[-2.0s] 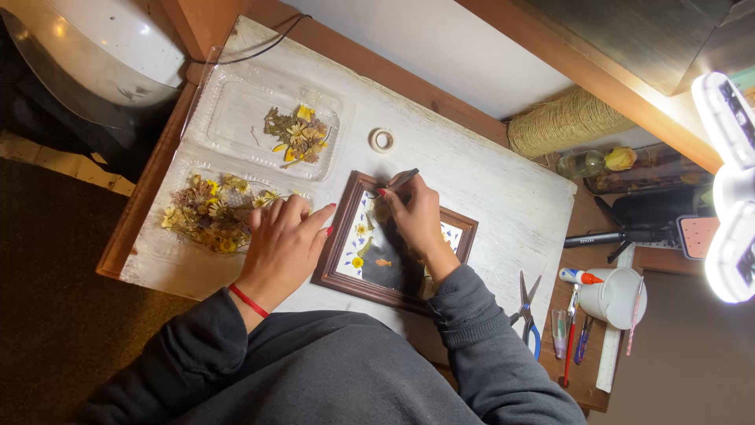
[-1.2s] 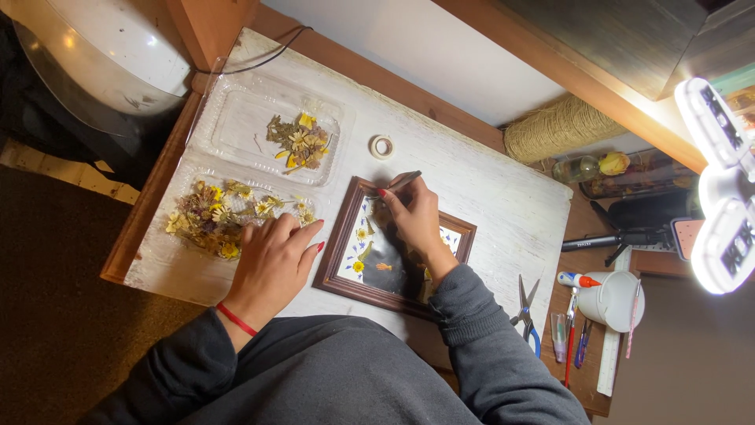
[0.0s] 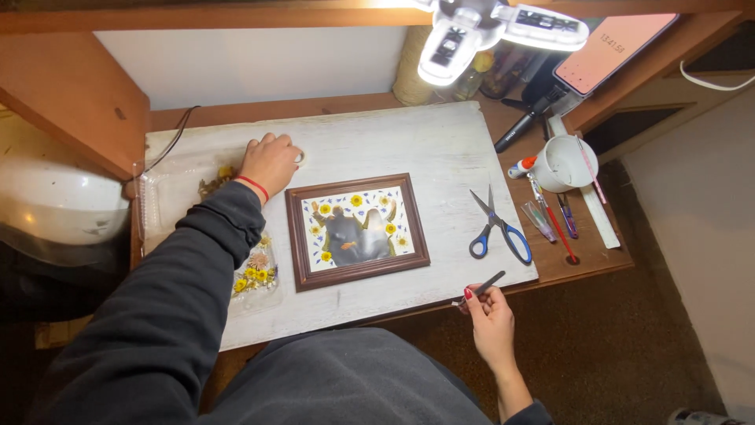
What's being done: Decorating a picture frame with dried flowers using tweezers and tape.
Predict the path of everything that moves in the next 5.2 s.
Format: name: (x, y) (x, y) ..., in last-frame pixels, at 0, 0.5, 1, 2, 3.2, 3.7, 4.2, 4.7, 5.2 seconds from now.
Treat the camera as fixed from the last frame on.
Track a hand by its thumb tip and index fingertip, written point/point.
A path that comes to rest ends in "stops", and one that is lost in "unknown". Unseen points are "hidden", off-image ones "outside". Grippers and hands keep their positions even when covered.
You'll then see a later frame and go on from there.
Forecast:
metal tweezers: (481, 289) (436, 245) (426, 235) (419, 245) stops
small white tape roll: (297, 156) (299, 170) (302, 187) (352, 288) (345, 301) (345, 299) (353, 308) (358, 293) (352, 299)
left hand: (295, 163)/(296, 156) (284, 161)/(282, 160) (297, 193)/(294, 199) (359, 309)/(355, 277) (346, 315)/(329, 258) (352, 326)/(346, 285) (357, 332)/(359, 294) (353, 322)/(342, 281) (356, 327)/(358, 289)
right hand: (470, 292)/(469, 288) (437, 256)/(442, 240) (428, 245)/(432, 236) (359, 302)/(357, 285) (350, 322)/(349, 292) (354, 320)/(349, 315) (355, 305)/(352, 299) (359, 290)/(356, 288) (353, 295)/(350, 308)

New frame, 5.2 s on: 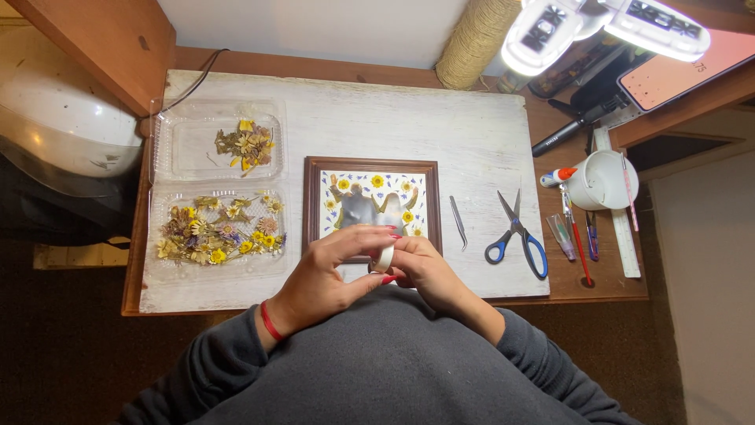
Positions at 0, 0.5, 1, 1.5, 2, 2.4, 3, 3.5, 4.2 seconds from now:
small white tape roll: (383, 257) (366, 262) (361, 284) (366, 284) (366, 284) (368, 280) (370, 263) (368, 257) (370, 263)
left hand: (388, 280)/(397, 241) (373, 284)/(367, 237) (368, 302)/(368, 269) (373, 303)/(376, 271) (369, 304)/(375, 266) (380, 301)/(381, 266) (379, 286)/(373, 250) (377, 281)/(373, 243) (377, 285)/(376, 251)
right hand: (384, 254)/(379, 267) (393, 268)/(389, 256) (383, 291)/(380, 279) (386, 285)/(385, 278) (382, 283)/(385, 276) (385, 271)/(390, 259) (411, 232)/(409, 230) (409, 235)/(401, 230) (505, 250)/(535, 223)

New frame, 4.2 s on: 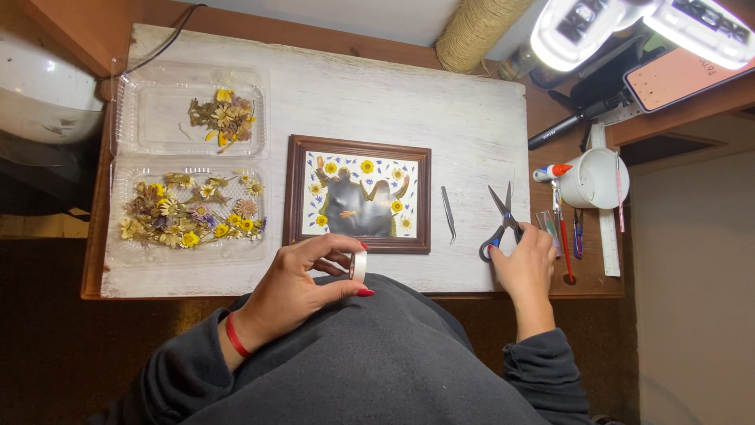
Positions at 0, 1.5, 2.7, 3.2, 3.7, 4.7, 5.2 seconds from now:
small white tape roll: (359, 267) (360, 272) (361, 280) (362, 278) (352, 244) (339, 97) (331, 108)
blue and black scissors: (508, 222) (449, 272) (436, 273) (435, 275) (462, 267) (507, 219) (510, 229)
left hand: (364, 291)/(365, 254) (361, 297)/(365, 258) (363, 305)/(371, 266) (364, 304)/(371, 266) (355, 271)/(360, 228) (347, 113)/(343, 84) (363, 235)/(380, 200)
right hand: (491, 251)/(524, 225) (491, 300)/(465, 265) (470, 298)/(449, 265) (466, 298)/(447, 267) (468, 287)/(445, 252) (500, 244)/(512, 234) (440, 230)/(428, 224)

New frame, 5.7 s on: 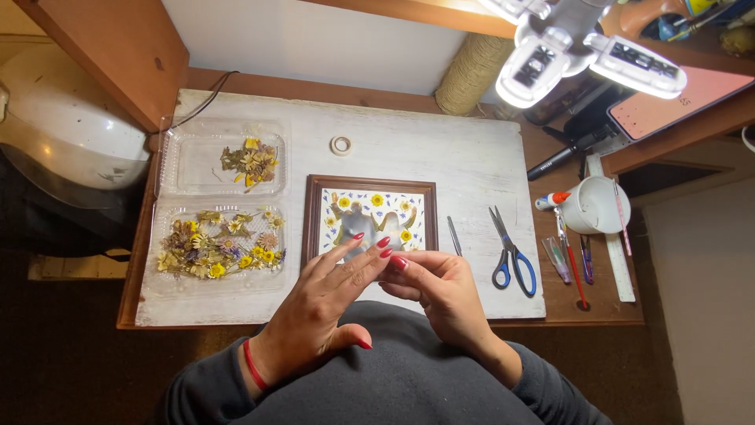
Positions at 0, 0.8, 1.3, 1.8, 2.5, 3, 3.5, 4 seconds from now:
metal tweezers: (454, 237) (454, 237) (454, 237) (454, 237) (454, 237) (454, 237) (456, 242) (460, 219)
left hand: (371, 345)/(383, 256) (370, 347)/(388, 262) (371, 341)/(387, 260) (349, 320)/(385, 261) (306, 257)/(357, 252) (302, 251)/(341, 238) (285, 239)/(330, 230) (278, 232)/(314, 220)
right hand: (408, 262)/(389, 257) (406, 270)/(389, 265) (405, 268)/(387, 263) (403, 268)/(388, 264) (470, 251)/(468, 250) (458, 255)/(463, 254) (460, 252)/(464, 250) (453, 232)/(452, 225)

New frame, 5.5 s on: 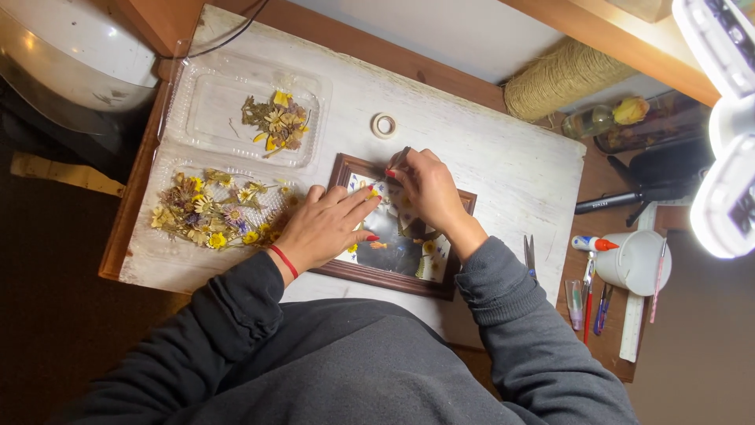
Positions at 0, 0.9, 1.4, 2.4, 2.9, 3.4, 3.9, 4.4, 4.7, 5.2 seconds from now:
metal tweezers: (398, 163) (393, 157) (401, 159) (395, 162) (387, 174) (383, 182) (380, 181) (380, 177) (391, 174) (390, 179)
left hand: (368, 236)/(376, 197) (371, 235)/(375, 197) (357, 213)/(357, 181) (351, 212)/(350, 185) (347, 211)/(342, 187) (341, 217)/(336, 188) (338, 219)/(333, 189) (338, 216)/(336, 190) (348, 204)/(349, 172) (356, 201)/(358, 168)
right hand: (396, 174)/(405, 171) (391, 173)/(393, 163) (392, 172)/(394, 166) (391, 174)/(396, 171) (388, 184)/(392, 176) (392, 187)/(386, 181) (390, 185)/(384, 181) (389, 181)/(388, 176) (395, 184)/(390, 183) (394, 184)/(390, 186)

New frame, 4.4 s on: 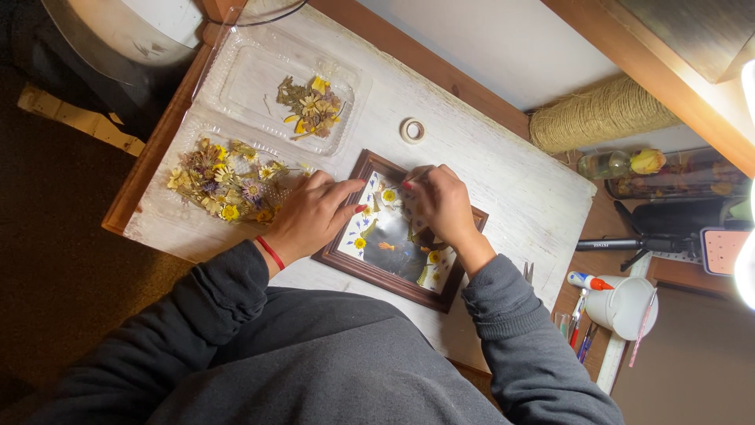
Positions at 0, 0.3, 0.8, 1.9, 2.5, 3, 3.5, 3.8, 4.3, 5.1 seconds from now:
metal tweezers: (412, 178) (422, 178) (419, 183) (436, 180) (456, 161) (455, 162) (456, 163) (465, 167) (417, 178) (416, 181)
left hand: (358, 209)/(361, 183) (369, 199)/(377, 168) (380, 197)/(387, 166) (377, 192)/(379, 167) (355, 180)/(356, 154) (353, 185)/(354, 160) (361, 200)/(363, 172) (354, 201)/(360, 173) (349, 203)/(354, 175) (349, 209)/(357, 185)
right hand: (412, 185)/(412, 179) (417, 188)/(413, 186) (417, 189)/(412, 189) (419, 190)/(421, 184) (447, 166)/(447, 165) (447, 166)/(447, 167) (449, 170)/(453, 170) (454, 171)/(455, 171) (409, 184)/(415, 184) (408, 186)/(414, 181)

